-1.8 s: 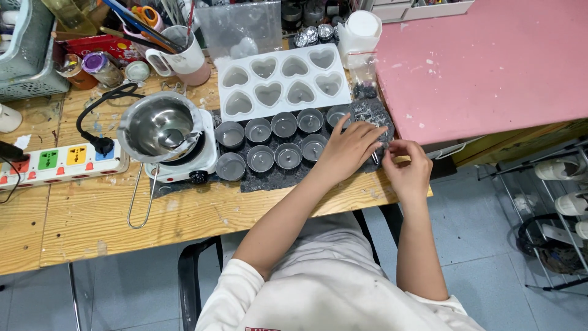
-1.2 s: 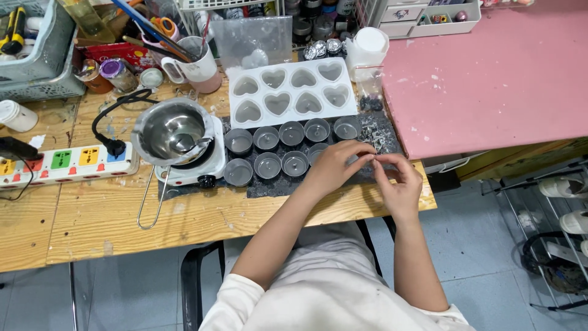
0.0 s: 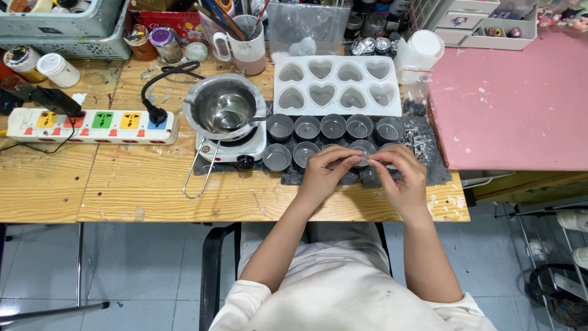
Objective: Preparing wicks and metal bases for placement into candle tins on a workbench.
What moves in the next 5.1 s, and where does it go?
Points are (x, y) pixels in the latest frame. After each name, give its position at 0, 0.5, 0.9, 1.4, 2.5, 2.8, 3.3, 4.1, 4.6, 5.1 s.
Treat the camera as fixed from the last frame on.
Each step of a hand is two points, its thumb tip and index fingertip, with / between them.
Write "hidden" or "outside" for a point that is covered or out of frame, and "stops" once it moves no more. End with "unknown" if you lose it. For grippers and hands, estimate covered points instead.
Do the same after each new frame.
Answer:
short wick with metal base: (366, 158) (320, 169) (281, 157) (277, 157) stops
left hand: (357, 161)/(361, 154) (310, 172)/(316, 163) (284, 183)/(281, 182) (284, 181)/(282, 182) (334, 170)/(332, 164) (401, 158)/(399, 148) (410, 150)/(413, 144) (422, 157)/(425, 150) (433, 165)/(440, 155) (428, 170)/(429, 162)
right hand: (371, 161)/(374, 157) (323, 172)/(323, 166) (283, 160)/(285, 154) (279, 162)/(281, 158) (410, 135)/(412, 127) (426, 168)/(425, 154) (420, 164)/(425, 159) (434, 159)/(439, 157) (439, 167)/(443, 166) (436, 170)/(437, 169)

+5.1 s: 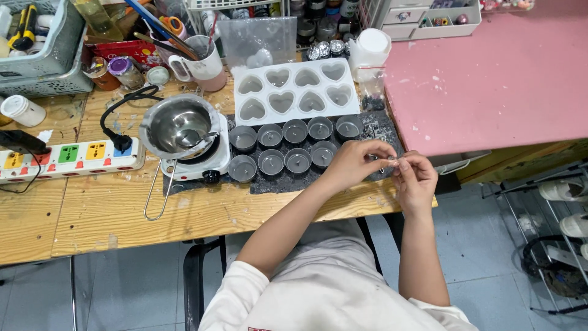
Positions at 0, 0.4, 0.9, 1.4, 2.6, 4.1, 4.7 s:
short wick with metal base: (395, 162) (342, 169) (285, 145) (238, 130) (238, 135) hidden hidden
left hand: (391, 164)/(392, 155) (333, 176)/(335, 168) (287, 186)/(284, 165) (289, 195)/(288, 197) (288, 194)/(287, 194) (353, 162)/(348, 159) (371, 130)/(374, 127)
right hand: (402, 162)/(402, 162) (347, 170)/(348, 168) (295, 145)/(289, 141) (242, 133)/(246, 129) (243, 136)/(241, 134) (396, 146)/(395, 140) (388, 137)/(393, 134)

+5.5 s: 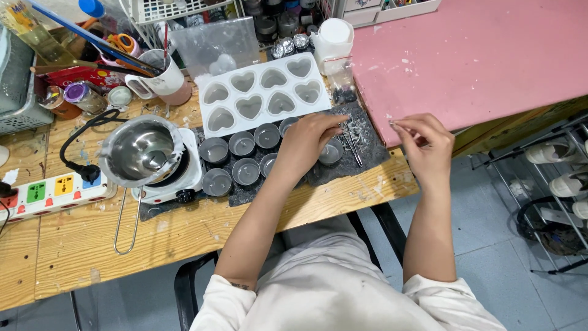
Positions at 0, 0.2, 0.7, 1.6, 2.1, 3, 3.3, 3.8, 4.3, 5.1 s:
short wick with metal base: (391, 123) (370, 134) (325, 161) (277, 162) (260, 159) (215, 145) stops
short wick with metal base: hidden hidden hidden hidden hidden hidden hidden (254, 172) (252, 154) (268, 137)
left hand: (340, 132)/(344, 121) (337, 138)/(342, 126) (303, 158)/(312, 156) (268, 164)/(268, 162) (253, 160)/(256, 158) (270, 170)/(268, 176) (270, 171)/(268, 178) (267, 169)/(272, 176) (241, 141)/(256, 133) (266, 146)/(269, 139)
right hand: (396, 126)/(396, 119) (373, 138)/(374, 132) (331, 163)/(332, 158) (287, 166)/(284, 156) (270, 161)/(268, 156) (227, 147)/(222, 146) (225, 151)/(224, 150) (223, 144)/(219, 137) (260, 161)/(257, 150) (272, 140)/(271, 129)

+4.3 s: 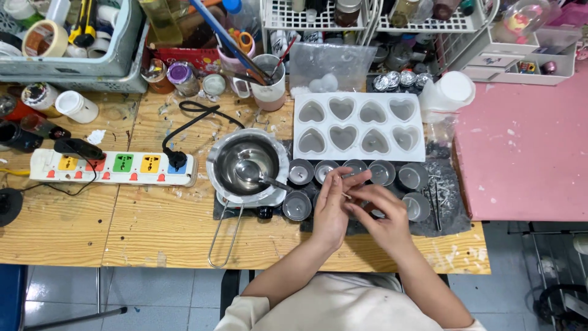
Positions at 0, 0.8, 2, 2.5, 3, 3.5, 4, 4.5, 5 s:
short wick with metal base: (345, 196) (365, 184) (351, 136) (338, 135) stops
left hand: (334, 177)/(349, 171) (354, 185)/(357, 178) (366, 187)/(368, 189) (369, 191)/(364, 195) (369, 191)/(365, 194) (370, 188)/(368, 188) (421, 187)/(422, 177) (428, 173)/(427, 173) (437, 166)/(438, 164)
right hand: (351, 205)/(352, 193) (371, 189)/(375, 179) (362, 138)/(362, 130) (342, 138)/(345, 135) (341, 138)/(345, 134) (397, 128)/(398, 121) (458, 188)/(459, 176) (447, 188)/(447, 176) (432, 200)/(446, 193)

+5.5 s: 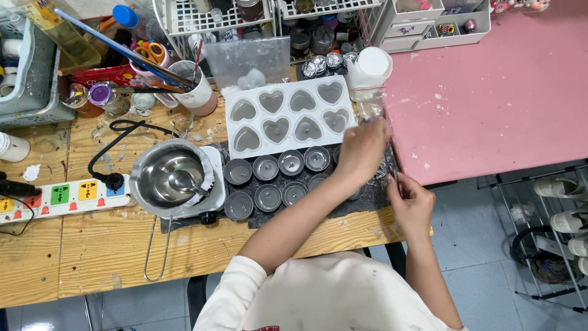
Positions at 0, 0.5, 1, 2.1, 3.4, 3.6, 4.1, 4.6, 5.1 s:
short wick with metal base: (384, 126) (370, 142) (335, 175) (304, 170) (238, 139) stops
metal tweezers: (396, 181) (387, 175) (384, 175) (384, 175) (384, 175) (384, 175) (384, 175) (384, 175) hidden
left hand: (384, 142)/(385, 141) (364, 144)/(368, 138) (333, 181)/(334, 167) (304, 176)/(302, 165) (286, 169)/(284, 160) (286, 169)/(283, 160) (290, 169)/(284, 162) (297, 163)/(293, 151) (350, 162)/(349, 156)
right hand: (390, 178)/(396, 172) (382, 175)/(393, 164) (343, 181)/(344, 170) (310, 173)/(311, 165) (244, 141)/(243, 137) (244, 141)/(244, 138) (246, 141)/(244, 136) (317, 124)/(318, 110) (369, 170)/(370, 160)

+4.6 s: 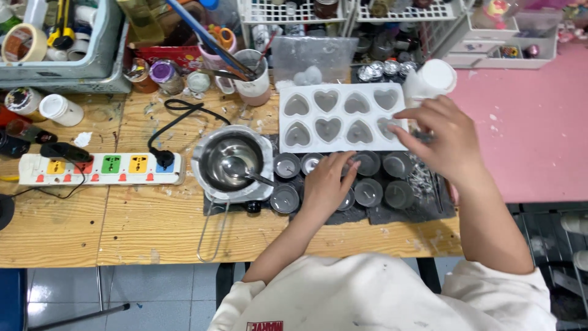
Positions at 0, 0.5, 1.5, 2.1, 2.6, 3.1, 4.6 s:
short wick with metal base: hidden hidden (432, 172) (427, 174) (387, 171) (338, 117) (293, 99)
left hand: (358, 167)/(353, 154) (408, 173)/(407, 167) (426, 178)/(425, 170) (424, 179)/(421, 170) (378, 171)/(381, 165) (352, 172)/(345, 155) (361, 181)/(353, 160)
right hand: (392, 132)/(397, 118) (421, 183)/(423, 174) (434, 182)/(438, 172) (429, 180)/(433, 176) (398, 172)/(399, 167) (341, 120)/(342, 113) (327, 101)/(327, 91)

